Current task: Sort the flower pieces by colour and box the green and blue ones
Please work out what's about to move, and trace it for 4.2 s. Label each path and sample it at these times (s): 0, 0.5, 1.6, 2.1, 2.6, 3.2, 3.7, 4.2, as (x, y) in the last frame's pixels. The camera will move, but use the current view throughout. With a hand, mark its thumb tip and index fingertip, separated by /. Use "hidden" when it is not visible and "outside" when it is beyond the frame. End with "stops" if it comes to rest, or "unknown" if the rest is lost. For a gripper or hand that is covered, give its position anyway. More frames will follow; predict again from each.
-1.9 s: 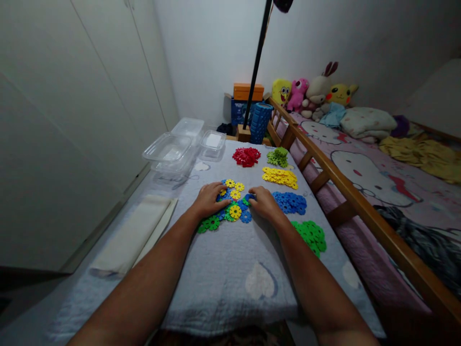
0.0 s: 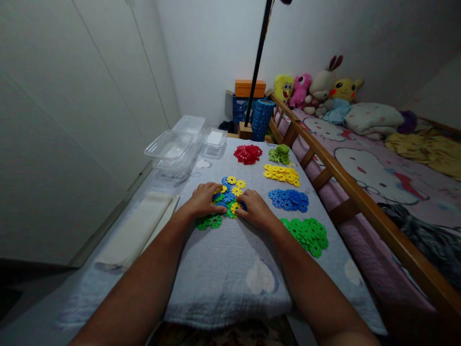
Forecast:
yellow flower piece: (235, 208) (245, 200) (293, 174) hidden hidden hidden hidden hidden
left hand: (224, 210)/(224, 190) (225, 200)/(226, 187) (228, 200)/(227, 189) (220, 216)/(220, 189) (221, 219)/(221, 188) (213, 188)/(218, 180) stops
right hand: (235, 211)/(235, 204) (246, 198)/(247, 198) (292, 170)/(290, 168) (234, 186)/(232, 180) (226, 191)/(222, 189) (207, 230)/(203, 219) (212, 221)/(208, 217) (208, 224)/(205, 222)

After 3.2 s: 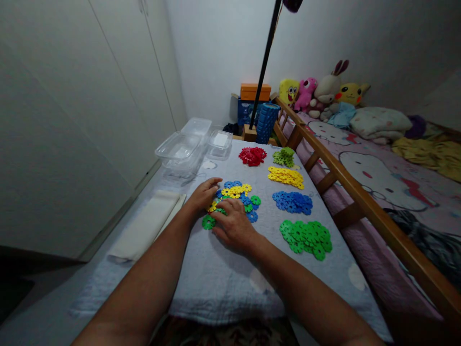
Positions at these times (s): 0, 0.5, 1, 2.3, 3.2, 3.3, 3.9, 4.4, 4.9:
green flower piece: hidden hidden hidden hidden (254, 200) (259, 199) (290, 204) (312, 222) (322, 228)
left hand: (219, 189)/(224, 181) (218, 187)/(222, 181) (218, 188)/(222, 182) (218, 188)/(222, 184) (220, 191)/(220, 191) (221, 192)/(220, 192) (222, 194)/(221, 195) (222, 193)/(221, 194) (220, 191)/(220, 191)
right hand: (212, 229)/(209, 218) (217, 221)/(213, 217) (214, 223)/(210, 221) (217, 214)/(216, 211) (248, 196)/(244, 193) (253, 194)/(249, 192) (294, 199)/(291, 200) (314, 219)/(310, 222) (327, 225)/(322, 226)

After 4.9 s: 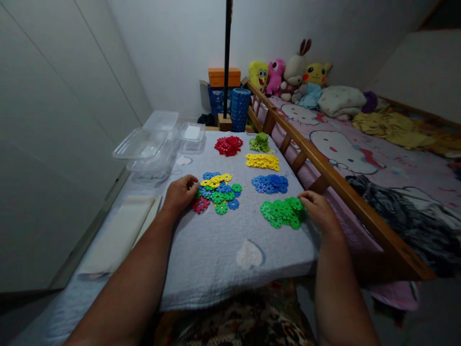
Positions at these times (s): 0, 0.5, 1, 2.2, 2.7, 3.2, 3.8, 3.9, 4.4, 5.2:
red flower piece: (201, 205) (201, 205) (201, 205) (196, 214) (199, 211) (231, 150) (231, 144) (231, 145) hidden hidden
left hand: (198, 185)/(198, 185) (192, 182)/(194, 182) (194, 180)/(194, 179) (187, 181)/(191, 180) (188, 181)/(192, 180) (192, 183)/(196, 182) (194, 184)/(198, 184) (194, 185)/(198, 184) (201, 182)/(202, 180) (214, 193)/(213, 182)
right hand: (300, 199)/(297, 200) (297, 201)/(293, 202) (257, 195)/(253, 196) (197, 222)/(199, 217) (201, 218)/(201, 210) (228, 153)/(231, 152) (230, 140)/(232, 140) (230, 141)/(231, 141) (231, 158)/(229, 156) (236, 182)/(229, 178)

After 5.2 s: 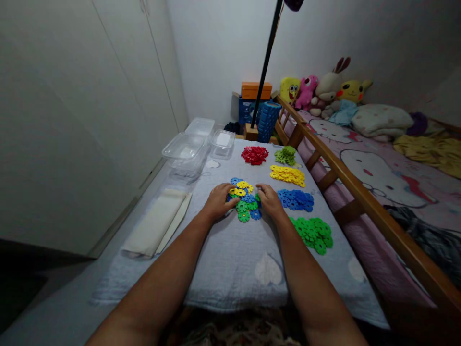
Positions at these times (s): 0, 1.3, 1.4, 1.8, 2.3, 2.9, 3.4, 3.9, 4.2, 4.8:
green flower piece: (258, 199) (293, 219) (292, 222) (292, 223) hidden hidden hidden hidden hidden hidden
green flower piece: hidden hidden hidden hidden hidden (251, 206) (257, 205) (298, 217) (296, 222) hidden
left hand: (237, 199)/(237, 188) (251, 209)/(250, 195) (248, 205)/(247, 193) (232, 191)/(231, 185) (229, 191)/(229, 187) stops
right hand: (259, 192)/(252, 187) (294, 215)/(290, 216) (294, 218)/(290, 219) (293, 221)/(288, 222) (255, 210)/(253, 204) (250, 209)/(247, 207) (262, 203)/(256, 202) (300, 216)/(296, 215) (297, 221)/(294, 222) (277, 214)/(272, 212)

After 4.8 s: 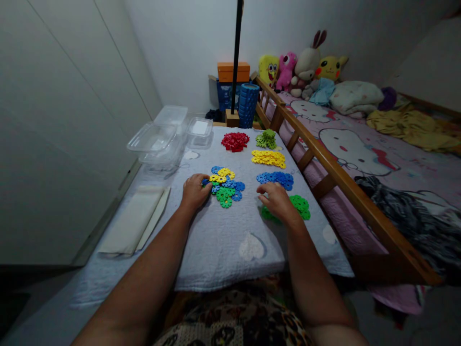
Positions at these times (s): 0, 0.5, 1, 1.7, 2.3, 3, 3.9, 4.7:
green flower piece: (229, 193) (224, 194) (226, 194) (256, 195) (281, 198) (269, 203) hidden hidden
green flower piece: (225, 203) (225, 203) (225, 203) (225, 203) (225, 203) (225, 203) (228, 200) (252, 192)
right hand: (259, 197)/(255, 195) (222, 202)/(222, 191) (227, 196)/(224, 195) (261, 192)/(255, 190) (286, 195)/(281, 195) (269, 202)/(264, 203) (226, 206)/(225, 200) (255, 187)/(252, 191)

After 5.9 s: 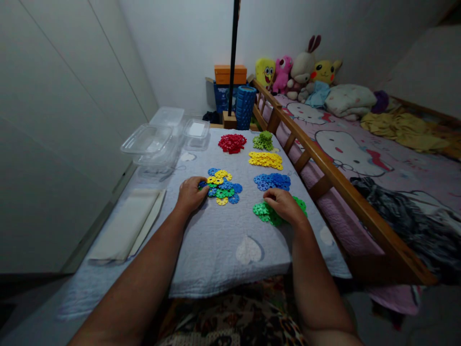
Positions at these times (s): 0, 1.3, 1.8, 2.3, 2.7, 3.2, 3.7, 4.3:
yellow flower piece: (222, 201) (219, 204) (219, 203) (225, 199) (242, 180) (276, 161) (269, 158) hidden
left hand: (207, 187)/(207, 182) (207, 187)/(208, 182) (207, 187)/(208, 182) (208, 187)/(209, 182) (211, 185)/(212, 180) (218, 192)/(216, 180) stops
right hand: (266, 199)/(264, 202) (221, 202)/(222, 205) (221, 206)/(222, 205) (228, 193)/(225, 198) (246, 175)/(246, 180) (275, 158)/(275, 158) (269, 154)/(267, 155) (251, 157)/(247, 157)

